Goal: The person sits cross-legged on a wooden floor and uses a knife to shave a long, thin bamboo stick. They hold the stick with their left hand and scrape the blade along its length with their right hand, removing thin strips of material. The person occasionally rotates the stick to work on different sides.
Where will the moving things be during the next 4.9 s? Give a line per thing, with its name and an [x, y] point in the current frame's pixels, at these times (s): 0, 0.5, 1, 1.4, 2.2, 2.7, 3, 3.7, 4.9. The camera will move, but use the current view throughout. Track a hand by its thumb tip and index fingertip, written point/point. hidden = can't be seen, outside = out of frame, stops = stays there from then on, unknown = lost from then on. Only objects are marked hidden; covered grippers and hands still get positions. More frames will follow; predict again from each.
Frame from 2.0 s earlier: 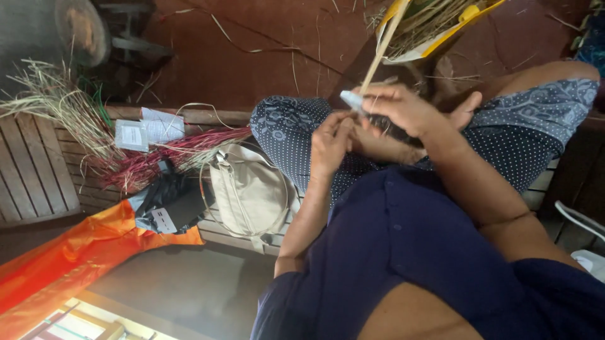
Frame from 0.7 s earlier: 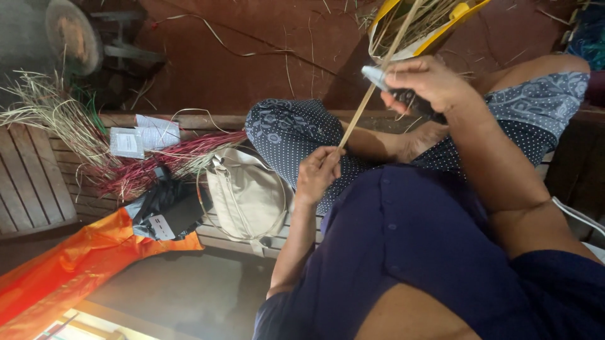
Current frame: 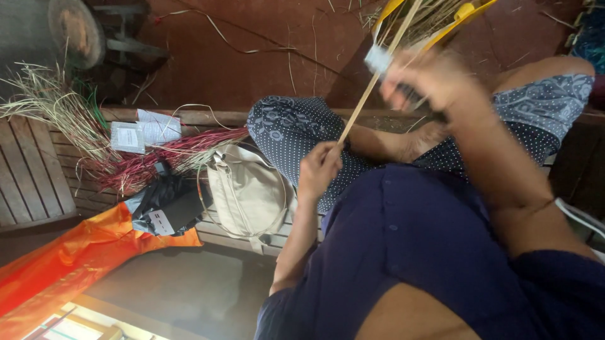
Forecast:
long thin bamboo stick: [364, 99] [368, 94] [360, 112] [369, 85] [371, 84] [354, 115] [353, 114] [370, 84] [345, 121]
black-handled knife: [405, 89] [375, 129] [407, 93] [375, 120] [375, 123] [401, 96] [424, 72] [378, 124] [478, 27]
left hand: [336, 148]/[341, 149] [347, 129]/[346, 125] [342, 139]/[343, 136] [345, 127]/[343, 123] [341, 130]/[341, 127] [336, 143]/[336, 138] [329, 150]/[328, 145] [345, 132]/[351, 129] [305, 170]/[308, 168]
right hand: [388, 73]/[389, 83] [361, 120]/[351, 112] [391, 82]/[384, 80] [363, 108]/[357, 105] [364, 110]/[355, 104] [385, 80]/[380, 88] [407, 56]/[401, 61] [363, 109]/[363, 114] outside/[461, 4]

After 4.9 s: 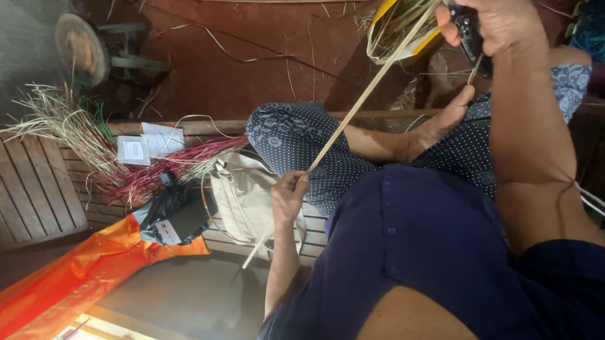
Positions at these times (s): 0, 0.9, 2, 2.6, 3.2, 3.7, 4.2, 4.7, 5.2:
long thin bamboo stick: [342, 126] [360, 111] [340, 134] [341, 143] [323, 155] [270, 142] [65, 178] [200, 94] [338, 107]
black-handled knife: [465, 26] [385, 115] [434, 48] [393, 101] [430, 60] [461, 9] [446, 40] [377, 72] [390, 63]
left hand: [305, 176]/[308, 174] [337, 151]/[344, 149] [307, 185]/[313, 176] [332, 159]/[339, 160] [303, 188]/[307, 189] [241, 171]/[245, 173] outside [230, 59]/[239, 70] [357, 125]/[363, 117]
right hand: outside/[446, 5] [372, 102]/[366, 105] [417, 25]/[410, 30] [378, 90]/[370, 95] [412, 41]/[408, 49] outside [448, 6]/[438, 16] [365, 51]/[352, 34] [372, 49]/[374, 59]

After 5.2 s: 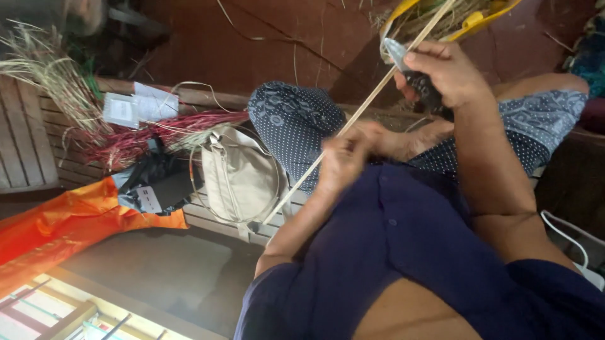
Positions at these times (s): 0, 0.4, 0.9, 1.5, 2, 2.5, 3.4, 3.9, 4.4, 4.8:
long thin bamboo stick: [357, 114] [393, 60] [393, 89] [399, 75] [370, 114] [353, 141] [345, 138] [329, 159] [308, 161] [336, 66]
black-handled knife: [417, 79] [404, 103] [428, 92] [383, 136] [404, 110] [430, 77] [374, 135] [416, 83] [495, 47] [402, 90]
left hand: [374, 135]/[381, 128] [363, 116]/[370, 112] [352, 139]/[359, 135] [352, 141]/[355, 136] [336, 166]/[340, 162] [317, 195]/[322, 191] [337, 147]/[341, 144] [320, 173]/[323, 171] [295, 174]/[297, 174] [320, 118]/[325, 113]
right hand: [401, 61]/[402, 72] [390, 88]/[381, 91] [414, 79]/[408, 73] [371, 125]/[359, 122] [391, 101]/[382, 99] [416, 56]/[408, 58] [358, 123]/[352, 123] [402, 66]/[393, 69] outside/[430, 1] [378, 88]/[366, 71]

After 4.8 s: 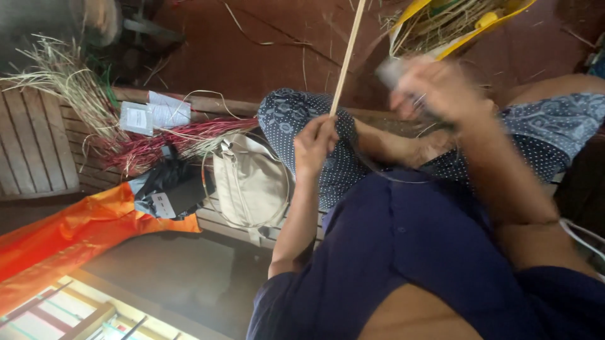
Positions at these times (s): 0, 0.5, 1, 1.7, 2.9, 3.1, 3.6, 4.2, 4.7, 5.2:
long thin bamboo stick: [344, 71] [366, 127] [351, 156] [321, 152] [326, 161] [310, 152] [342, 129] [343, 129] [329, 144] [315, 142]
black-handled knife: [412, 94] [400, 120] [435, 99] [499, 53] [475, 53] [505, 40] [370, 134] [391, 105] [435, 60] [492, 35]
left hand: [329, 123]/[334, 118] [353, 144]/[358, 132] [336, 174]/[344, 164] [311, 163]/[315, 155] [307, 181]/[311, 176] [300, 168]/[301, 163] [340, 134]/[340, 130] [335, 143]/[334, 136] [320, 158]/[319, 152] [307, 156]/[307, 151]
right hand: [387, 93]/[375, 75] [389, 109]/[378, 116] [421, 81]/[413, 93] [516, 2]/[500, 13] [461, 23]/[459, 30] [481, 3]/[474, 25] [355, 123]/[351, 127] [378, 92]/[368, 97] [420, 35]/[410, 39] outside

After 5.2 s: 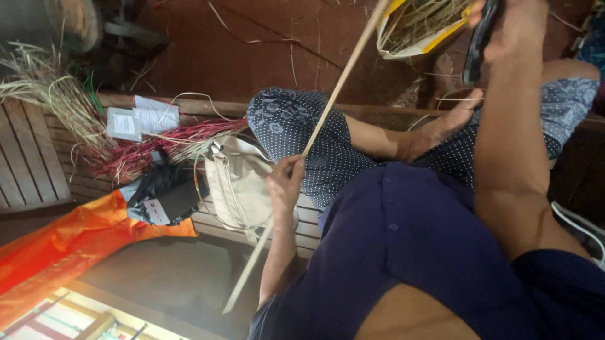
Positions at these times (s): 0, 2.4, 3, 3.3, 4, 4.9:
long thin bamboo stick: [308, 147] [303, 154] [355, 124] [387, 72] [383, 105] [409, 75]
black-handled knife: [482, 33] [504, 30] [475, 36] [392, 120] [421, 98] [399, 133]
left hand: [300, 162]/[300, 156] [296, 167]/[297, 165] [337, 144]/[342, 141] [353, 126]/[356, 122] [352, 148]/[358, 148] [369, 133]/[375, 127]
right hand: outside outside/[468, 3] outside/[451, 21] [377, 108]/[370, 111] [408, 86]/[400, 91] [386, 123]/[376, 119]

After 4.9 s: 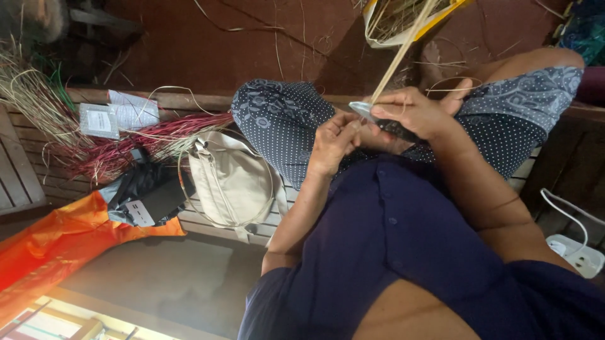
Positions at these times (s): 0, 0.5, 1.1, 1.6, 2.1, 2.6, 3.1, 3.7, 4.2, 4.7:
long thin bamboo stick: [395, 62] [378, 102] [383, 89] [379, 63] [382, 65] [360, 89] [339, 113] [373, 66] [348, 110] [345, 108]
black-handled knife: [386, 123] [407, 105] [431, 72] [384, 105] [383, 107] [405, 75] [473, 18] [378, 107] [420, 56] [414, 65]
left hand: [356, 124]/[362, 117] [347, 146]/[352, 143] [334, 158]/[339, 160] [341, 130]/[342, 122] [345, 122]/[344, 119] [330, 135]/[330, 128] [305, 155]/[306, 151] [342, 116]/[343, 114] [323, 148]/[325, 147] [326, 142]/[328, 136]
right hand: [373, 113]/[363, 109] [394, 91]/[379, 87] [417, 58]/[400, 54] [367, 95]/[367, 97] [367, 93]/[360, 92] [392, 59]/[385, 64] outside [367, 95]/[360, 92] [405, 35]/[398, 49] [397, 41]/[392, 57]

